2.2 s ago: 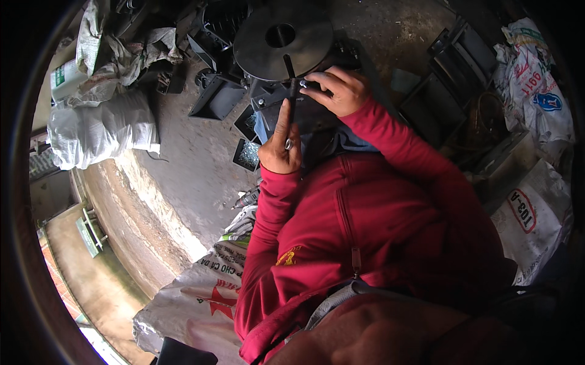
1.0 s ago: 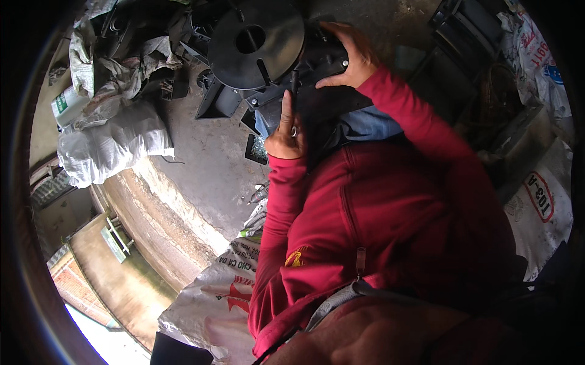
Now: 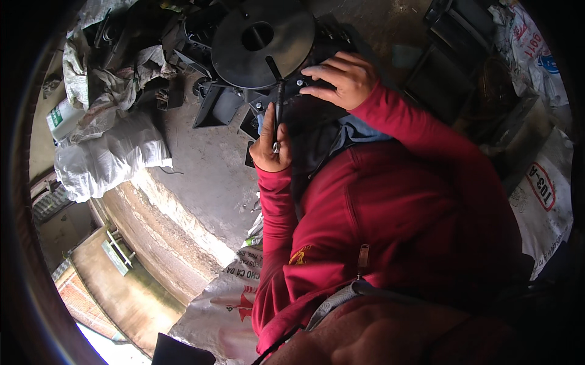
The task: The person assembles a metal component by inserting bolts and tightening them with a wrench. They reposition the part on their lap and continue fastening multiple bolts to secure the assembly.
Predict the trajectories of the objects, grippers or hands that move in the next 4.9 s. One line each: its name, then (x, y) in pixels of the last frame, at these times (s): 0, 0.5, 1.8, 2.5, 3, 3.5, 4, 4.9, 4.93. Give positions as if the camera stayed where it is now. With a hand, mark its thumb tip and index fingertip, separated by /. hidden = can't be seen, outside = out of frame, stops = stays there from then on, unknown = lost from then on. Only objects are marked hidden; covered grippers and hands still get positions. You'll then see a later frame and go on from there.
black socket wrench: (279, 105) (289, 102) (292, 92) (302, 89) (270, 104) (285, 98) (288, 99) (293, 102) (293, 100)
silver combination wrench: (276, 146) (286, 137) (290, 144) (297, 137) (276, 152) (285, 140) (287, 140) (292, 141) (292, 139)
left hand: (280, 124)/(267, 104) (291, 122)/(281, 105) (288, 125)/(280, 98) (294, 120)/(289, 91) (279, 127)/(263, 101) (286, 122)/(274, 102) (290, 123)/(278, 104) (296, 125)/(284, 106) (296, 125)/(284, 106)
right hand: (308, 90)/(309, 74) (308, 79)/(309, 73) (303, 79)/(329, 3) (309, 80)/(317, 9) (311, 78)/(320, 8) (318, 78)/(336, 35) (300, 84)/(303, 77) (320, 77)/(307, 71) (318, 77)/(306, 71)

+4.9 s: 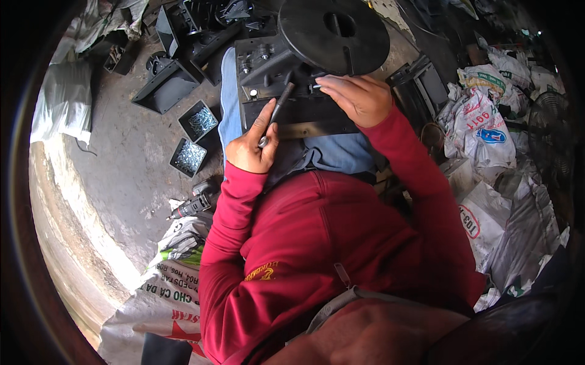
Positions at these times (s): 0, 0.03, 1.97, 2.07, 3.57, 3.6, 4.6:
black housing with slotted disc: (309, 66) (309, 64) (302, 66) (298, 65) (296, 65) (298, 64) (303, 62)
silver combination wrench: (263, 141) (264, 139) (274, 163) (279, 162) (263, 149) (266, 147) (264, 156)
left hand: (272, 126)/(272, 102) (272, 126)/(271, 101) (263, 137)/(280, 102) (265, 134)/(287, 99) (254, 122)/(274, 88) (253, 124)/(274, 88) (257, 126)/(280, 95)
right hand: (327, 88)/(323, 78) (325, 88)/(322, 78) (320, 94)/(347, 30) (318, 91)/(344, 30) (319, 94)/(348, 31) (320, 93)/(350, 31) (323, 90)/(358, 31)

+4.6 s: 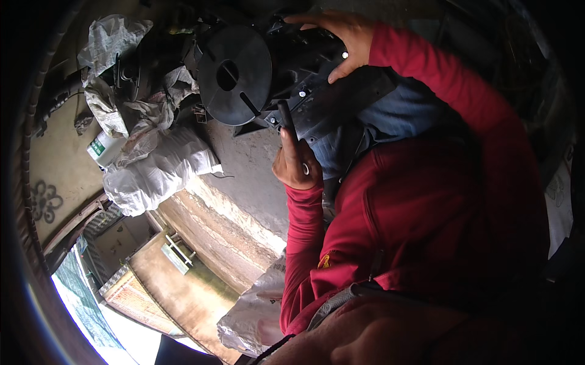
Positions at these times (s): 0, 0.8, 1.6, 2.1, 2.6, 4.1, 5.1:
black housing with slotted disc: (285, 78) (284, 76) (285, 73) (284, 72) (284, 70) stops
black socket wrench: (287, 120) (309, 115) (290, 108) (283, 124) (285, 99) (295, 93) (304, 95)
silver combination wrench: (306, 168) (301, 164) (288, 165) (307, 174) (298, 151) (308, 137) (312, 143)
left hand: (299, 141)/(283, 123) (300, 139)/(302, 117) (287, 141)/(275, 117) (297, 139)/(279, 120) (292, 135)/(272, 110) (303, 122)/(287, 100) (306, 126)/(289, 104)

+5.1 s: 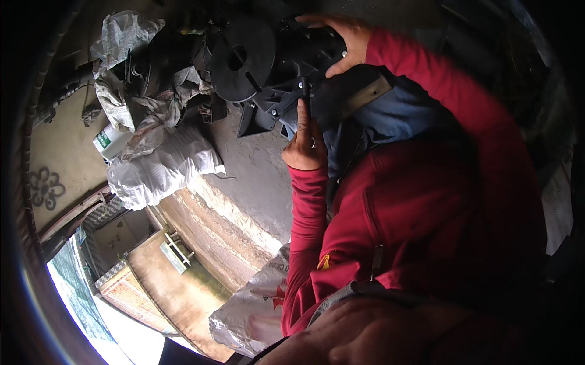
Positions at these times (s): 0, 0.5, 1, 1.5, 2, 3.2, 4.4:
black socket wrench: (306, 97) (285, 131) (290, 96) (303, 93) (289, 99) (308, 92) (299, 92)
silver combination wrench: (312, 142) (307, 171) (284, 137) (296, 139) (287, 146) (316, 135) (307, 136)
left hand: (307, 127)/(292, 104) (300, 135)/(277, 118) (293, 127)/(291, 103) (298, 119)/(295, 98) (290, 124)/(278, 105) (314, 117)/(297, 94) (306, 124)/(284, 107)

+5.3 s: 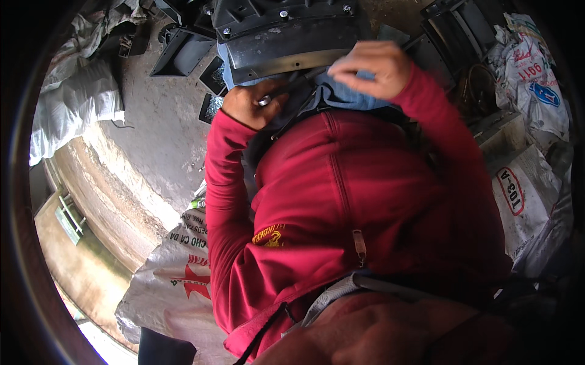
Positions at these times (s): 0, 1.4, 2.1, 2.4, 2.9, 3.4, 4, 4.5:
black housing with slotted disc: (285, 18) (285, 18) (285, 18) outside outside outside stops
black socket wrench: (292, 86) (308, 55) (308, 77) (318, 87) (211, 42) (232, 58) (250, 43) (267, 27)
silver combination wrench: (265, 100) (339, 36) (328, 34) (317, 25) (341, 25) (339, 20) (313, 12) (303, 13)
left hand: (281, 101)/(283, 84) (294, 61)/(302, 53) (290, 83)/(287, 71) (297, 96)/(296, 81) (245, 64)/(237, 50) (251, 54)/(241, 40) (237, 67)/(235, 59) (252, 55)/(257, 26)
right hand: (342, 73)/(340, 68) (324, 38)/(314, 40) (345, 38)/(331, 39) (325, 26)/(334, 25) (350, 24)/(358, 19) (347, 24)/(359, 20) (330, 15)/(328, 21) (323, 16)/(321, 3)

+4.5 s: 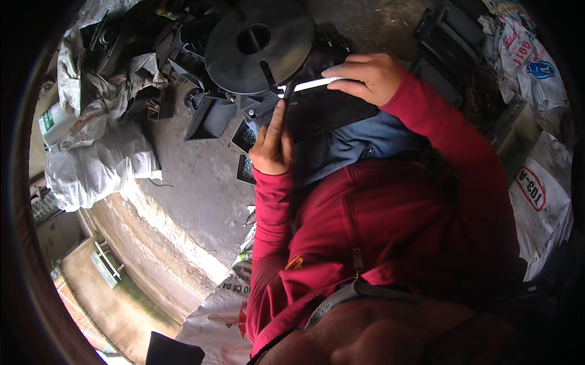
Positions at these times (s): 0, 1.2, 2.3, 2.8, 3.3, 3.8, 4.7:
black socket wrench: (286, 100) (283, 104) (281, 131) (283, 119) (298, 109) (270, 149) (295, 113)
left hand: (278, 127)/(278, 102) (276, 133)/(272, 106) (277, 161)/(268, 132) (279, 146)/(270, 119) (288, 136)/(281, 110) (283, 147)/(269, 122) (289, 144)/(273, 113)
right hand: (330, 84)/(326, 71) (325, 82)/(333, 81) (330, 81)/(350, 89) (329, 80)/(345, 88) (328, 79)/(348, 87) (329, 80)/(350, 88) (330, 78)/(353, 87)

